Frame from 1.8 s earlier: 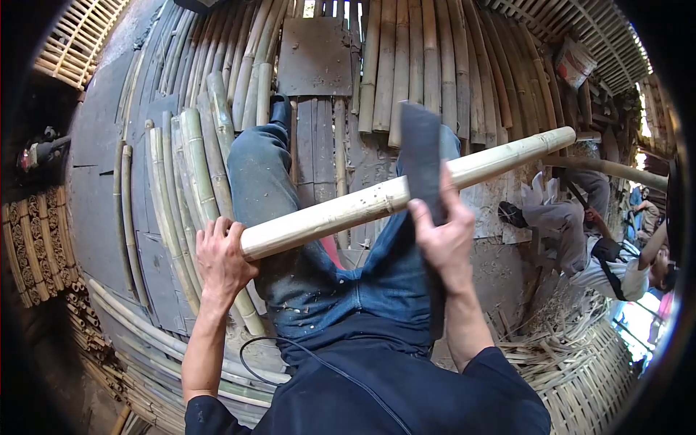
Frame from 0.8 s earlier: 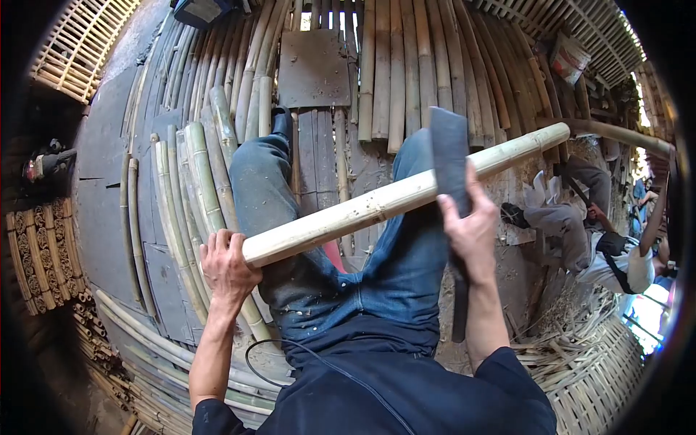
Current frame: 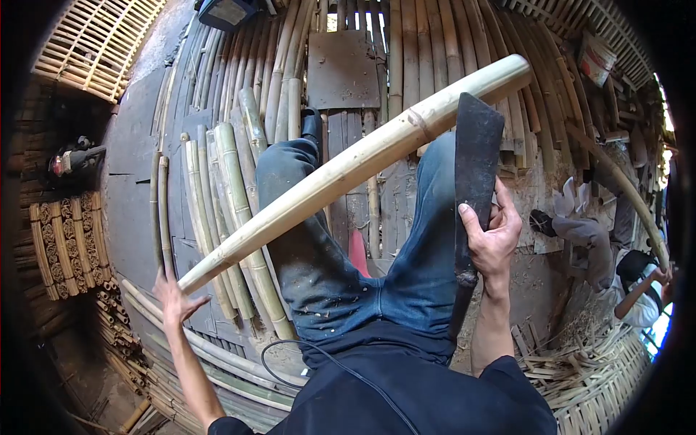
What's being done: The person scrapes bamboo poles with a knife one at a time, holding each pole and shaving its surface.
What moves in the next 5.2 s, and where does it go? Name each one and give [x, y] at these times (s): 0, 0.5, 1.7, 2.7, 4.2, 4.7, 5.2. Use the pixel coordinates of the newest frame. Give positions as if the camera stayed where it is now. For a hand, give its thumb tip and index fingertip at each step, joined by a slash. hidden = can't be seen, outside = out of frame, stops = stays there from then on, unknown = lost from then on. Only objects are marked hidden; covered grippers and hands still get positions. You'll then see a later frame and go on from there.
pale bamboo pole: [343, 174] [340, 195] [292, 234] [287, 242] stops
broad dark machete knife: [472, 207] [459, 211] [433, 229] [435, 219] [418, 214] [428, 210] [411, 215]
left hand: [204, 295]/[169, 260] [311, 247]/[295, 200] [241, 272]/[238, 232] [256, 282]/[247, 244] [262, 278]/[254, 254] stops
right hand: [463, 205]/[482, 169] [451, 217]/[475, 179] [422, 225]/[443, 186] [421, 203]/[440, 167] [400, 204]/[417, 166] [407, 202]/[423, 163] [391, 216]/[405, 176]

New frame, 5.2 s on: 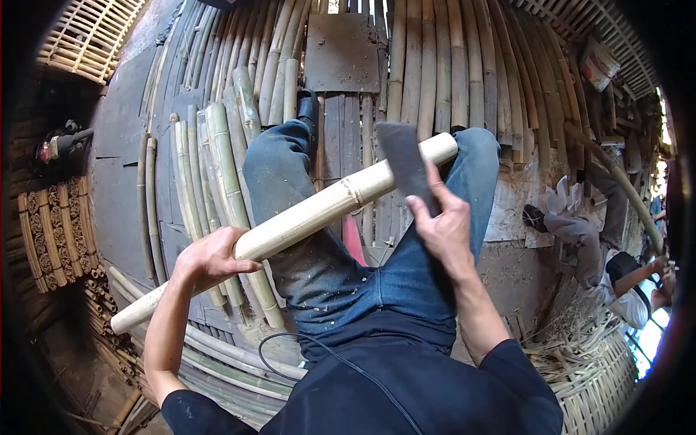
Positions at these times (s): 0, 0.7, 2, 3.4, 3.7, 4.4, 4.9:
pale bamboo pole: [285, 228] [283, 217] [277, 243] [276, 239] [277, 238] stops
broad dark machete knife: [422, 207] [431, 204] [398, 220] [419, 220] [388, 236] [373, 239] [368, 247]
left hand: [260, 271]/[253, 244] [252, 258]/[233, 222] [242, 277]/[240, 250] [246, 279]/[245, 250] [244, 277]/[243, 249] [237, 274]/[237, 254] [231, 273]/[236, 261]
right hand: [401, 207]/[416, 166] [418, 181]/[426, 170] [379, 203]/[395, 159] [396, 197]/[415, 158] [372, 216]/[389, 170] [360, 228]/[371, 180] [357, 239]/[364, 187]

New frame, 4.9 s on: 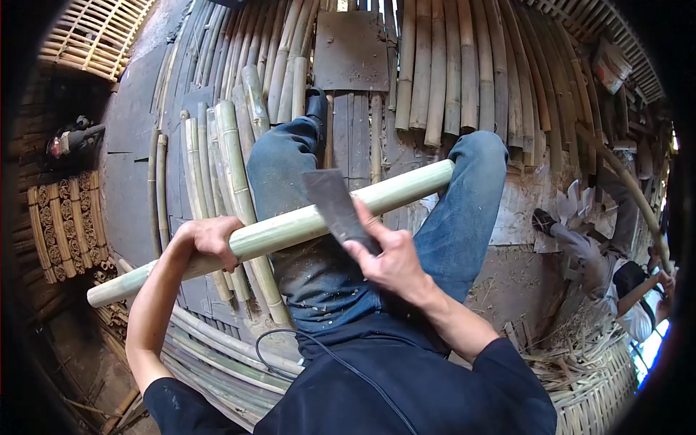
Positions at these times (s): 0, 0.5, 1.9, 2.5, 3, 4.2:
pale bamboo pole: [274, 234] [272, 230] [277, 217] [267, 225] [268, 223] [272, 218]
broad dark machete knife: [364, 250] [351, 259] [412, 219] [409, 226] [405, 221] [364, 238]
left hand: [231, 271]/[237, 259] [227, 267]/[237, 256] [230, 248]/[228, 224] stops
right hand: [354, 242]/[362, 190] [341, 255]/[344, 206] [396, 206]/[417, 159] [386, 205]/[407, 162] [380, 199]/[399, 150] [354, 230]/[362, 180]

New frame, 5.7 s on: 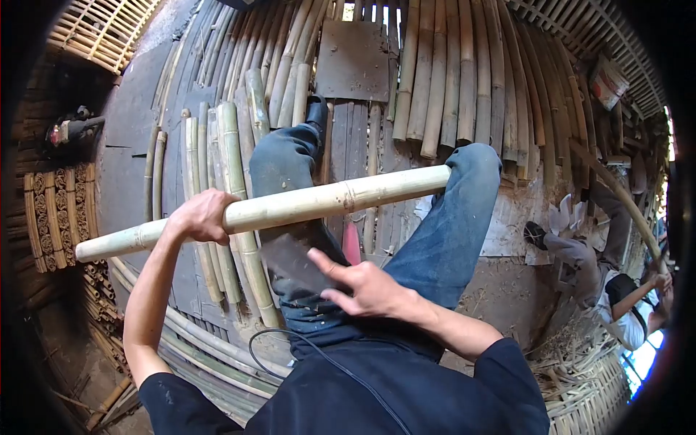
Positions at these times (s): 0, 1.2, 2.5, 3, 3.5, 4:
broad dark machete knife: [337, 287] [340, 310] [348, 308] stops
right hand: [327, 296]/[311, 249] [343, 303]/[349, 284] [408, 282]/[402, 231] [395, 265]/[409, 235] [417, 279]/[412, 243] [457, 270]/[441, 272]

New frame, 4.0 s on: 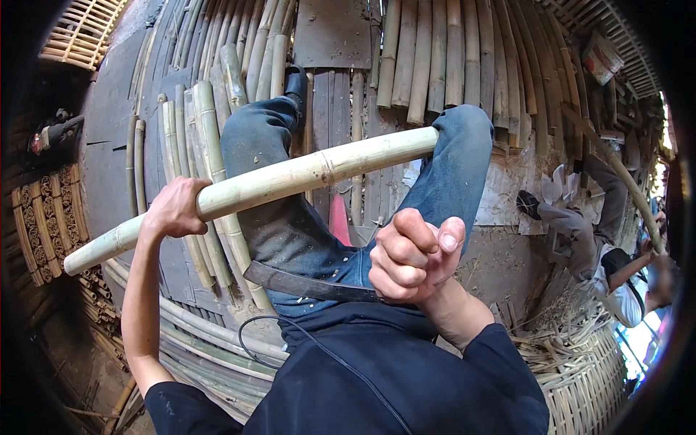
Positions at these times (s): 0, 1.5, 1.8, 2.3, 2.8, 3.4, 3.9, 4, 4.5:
pale bamboo pole: [254, 188] [238, 193] [237, 193] [239, 188] [237, 187] [236, 186] stops
broad dark machete knife: [334, 291] [373, 190] [353, 191] [401, 177] [383, 179] [388, 192] [389, 192] [339, 209] [330, 214]
left hand: [200, 228]/[205, 199] [173, 221]/[164, 207] [174, 224]/[167, 209] [172, 222]/[167, 204] [171, 221]/[167, 203] [170, 222]/[167, 200] [171, 223]/[167, 203] stops
right hand: [456, 247]/[437, 249] [358, 182]/[379, 139] [344, 188]/[364, 136] [387, 158]/[415, 119] [368, 164]/[389, 118] [368, 171]/[392, 127] [372, 176]/[395, 131] [328, 206]/[346, 148] [324, 210]/[342, 154]

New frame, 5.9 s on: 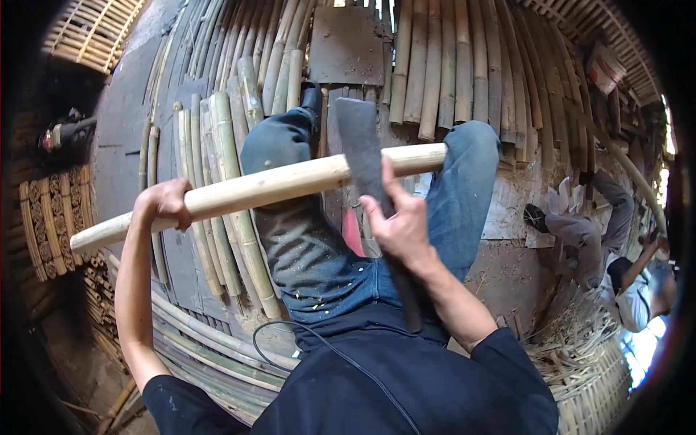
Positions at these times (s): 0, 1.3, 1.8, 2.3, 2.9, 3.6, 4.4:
pale bamboo pole: [257, 189] [252, 180] [246, 172] [255, 171] stops
broad dark machete knife: [377, 207] [393, 201] [405, 212] [419, 205] [414, 196] [370, 205] [402, 196]
left hand: [182, 229]/[182, 210] [187, 222]/[184, 202] [178, 202]/[182, 179] [186, 199]/[189, 179] [185, 208]/[188, 186] stops
right hand: [371, 195]/[392, 149] [380, 200]/[400, 152] [394, 208]/[415, 166] [407, 188]/[428, 154] [397, 177]/[421, 141] [362, 195]/[385, 149] [385, 184]/[410, 140]

